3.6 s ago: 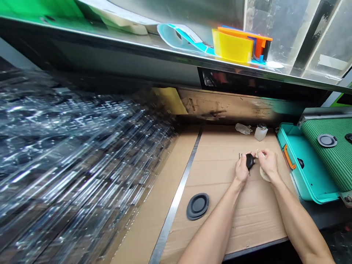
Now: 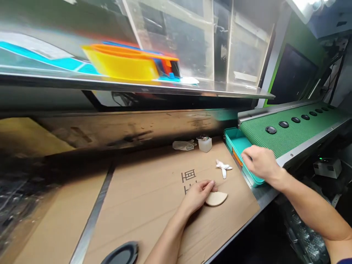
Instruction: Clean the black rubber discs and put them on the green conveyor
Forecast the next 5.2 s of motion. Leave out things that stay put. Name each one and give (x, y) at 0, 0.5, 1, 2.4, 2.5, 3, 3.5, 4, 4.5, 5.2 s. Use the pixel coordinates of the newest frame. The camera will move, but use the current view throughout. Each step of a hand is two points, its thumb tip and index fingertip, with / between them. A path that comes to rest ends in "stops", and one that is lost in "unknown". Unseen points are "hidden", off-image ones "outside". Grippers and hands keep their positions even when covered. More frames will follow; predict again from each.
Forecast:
black rubber disc: (271, 130) (272, 126) (191, 177) (185, 180) (189, 175) (191, 176) (189, 173) (191, 177) (189, 177) (179, 177)
cream half-round sponge pad: (216, 198) (216, 198) (216, 198) (187, 173) (194, 163) (199, 163) (197, 176) (194, 172) (191, 175) (201, 169)
left hand: (219, 179)/(217, 186) (214, 176)/(215, 175) (166, 173)/(185, 159) (180, 171)/(191, 166) (180, 172)/(191, 166) (182, 172)/(192, 168) (181, 170)/(191, 166) (185, 171)/(192, 169) (183, 172)/(193, 168) (166, 173)/(179, 165)
right hand: (244, 150)/(246, 156) (267, 131)/(268, 125) (171, 175)/(186, 176) (186, 177)/(185, 169) (189, 175)/(189, 168) (197, 168)/(198, 159) (195, 175)/(194, 171) (196, 170)/(196, 166) (192, 171)/(195, 168) (201, 167)/(203, 165)

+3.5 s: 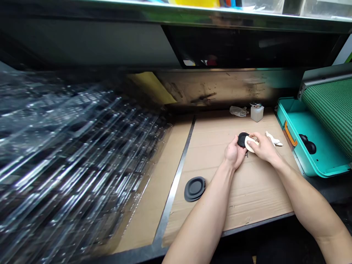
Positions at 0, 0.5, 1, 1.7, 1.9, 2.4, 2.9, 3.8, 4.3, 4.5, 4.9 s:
black rubber disc: (243, 140) (244, 143) (243, 142) (236, 140) (235, 140) (235, 139) (244, 150) (246, 150) (248, 149) stops
cream half-round sponge pad: (250, 144) (248, 140) (245, 141) (254, 139) (250, 155) (255, 167) stops
small white cloth: (273, 139) (273, 139) (273, 139) (273, 139) (273, 139) (267, 133) (245, 141) (249, 145) hidden hidden hidden
left hand: (237, 135)/(245, 133) (240, 136)/(247, 136) (239, 137)/(247, 136) (227, 133)/(237, 129) (229, 135)/(238, 131) (227, 133)/(239, 132) (241, 134)/(251, 147) (243, 135)/(251, 150) (246, 135)/(253, 150) stops
right hand: (248, 142)/(247, 139) (250, 138)/(250, 134) (246, 138)/(249, 136) (254, 137)/(255, 136) (249, 143)/(253, 148) (267, 135)/(265, 133) (247, 143)/(247, 145) (248, 144)/(250, 149) (250, 144)/(252, 150) stops

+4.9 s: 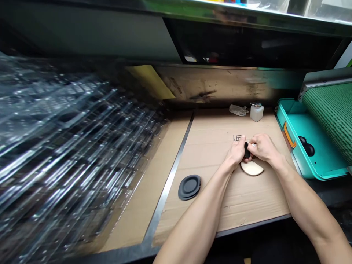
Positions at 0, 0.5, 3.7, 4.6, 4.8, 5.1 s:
black rubber disc: (247, 150) (236, 146) (215, 131) stops
black rubber disc: hidden hidden (326, 99) (238, 139) (238, 142) (240, 144)
cream half-round sponge pad: (252, 168) (252, 168) (252, 168) (239, 143) (244, 132) (245, 134)
small white cloth: hidden (244, 142) hidden (267, 148) stops
left hand: (246, 137)/(253, 152) (232, 138)/(245, 141) (345, 94)/(329, 98) (234, 135)/(245, 135) stops
right hand: (249, 146)/(250, 152) (248, 140)/(246, 141) (261, 140)/(257, 138) (239, 148)/(238, 141) (240, 144)/(239, 137) (242, 143)/(240, 137)

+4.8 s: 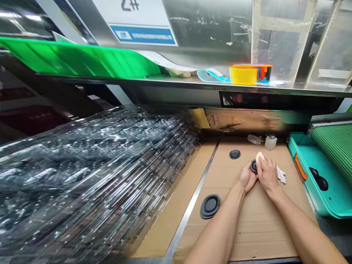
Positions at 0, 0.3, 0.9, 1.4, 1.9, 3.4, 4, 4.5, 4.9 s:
black rubber disc: (254, 166) (255, 169) (256, 166) (258, 165) (256, 169) (249, 164) (252, 166) (258, 174) (260, 176)
cream half-round sponge pad: (260, 158) (260, 160) (263, 164) (259, 171) (260, 169) (265, 173) stops
small white cloth: (281, 175) (281, 175) (281, 175) (281, 175) (281, 175) (274, 165) (269, 163) (261, 168) (264, 170)
left hand: (251, 161)/(259, 160) (252, 161)/(260, 162) (251, 159)/(259, 160) (254, 160)/(260, 160) (253, 161)/(260, 163) (245, 159)/(252, 156) (246, 160)/(257, 163) (257, 160)/(264, 172) (259, 162)/(265, 176)
right hand: (256, 168)/(255, 162) (258, 168)/(256, 162) (261, 168)/(264, 156) (258, 169)/(257, 168) (261, 167)/(259, 163) (276, 165)/(275, 166) (269, 161)/(270, 164) (262, 168)/(260, 167) (263, 169)/(263, 172)

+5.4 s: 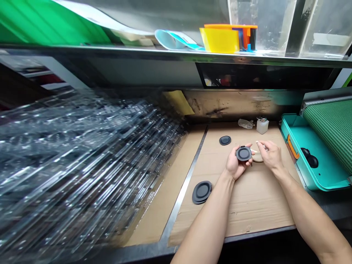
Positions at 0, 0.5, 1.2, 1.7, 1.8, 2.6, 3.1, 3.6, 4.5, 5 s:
black rubber disc: (244, 153) (240, 145) (240, 146) (245, 149) (246, 147) (253, 149) (249, 161) (204, 188) (205, 172) (205, 172)
cream half-round sponge pad: (257, 157) (257, 157) (256, 145) (249, 148) (245, 149) (251, 150) (254, 150) (255, 151) (255, 153) hidden
small white cloth: (260, 144) (268, 146) (277, 156) stops
left hand: (241, 145)/(252, 146) (232, 141)/(243, 141) (232, 141)/(239, 135) (241, 145)/(247, 142) (241, 145)/(247, 143) (261, 154)/(247, 135) (246, 154)/(248, 155) (204, 179)/(206, 178) unknown
right hand: (259, 144)/(256, 145) (268, 145)/(268, 146) (254, 151)/(254, 144) (247, 153)/(246, 147) (247, 154)/(245, 147) (256, 155)/(255, 154) (253, 153)/(253, 149) (252, 154)/(253, 150) (250, 156)/(252, 154) unknown

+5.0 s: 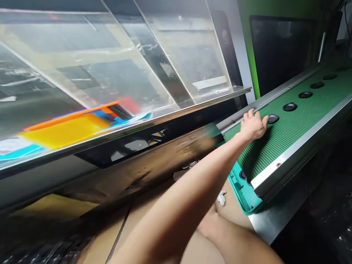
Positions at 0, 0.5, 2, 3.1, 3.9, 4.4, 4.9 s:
black rubber disc: (272, 119) (204, 157) (176, 207) (178, 213) (177, 216) (177, 218) (174, 212)
cream half-round sponge pad: hidden hidden (170, 216) (185, 220) (177, 212) (178, 214) (187, 201)
left hand: (270, 120)/(262, 119) (206, 157)/(205, 148) (169, 208)/(179, 200) (172, 208)/(180, 203) (174, 207)/(182, 202) (175, 207)/(183, 201) (165, 211)/(173, 202)

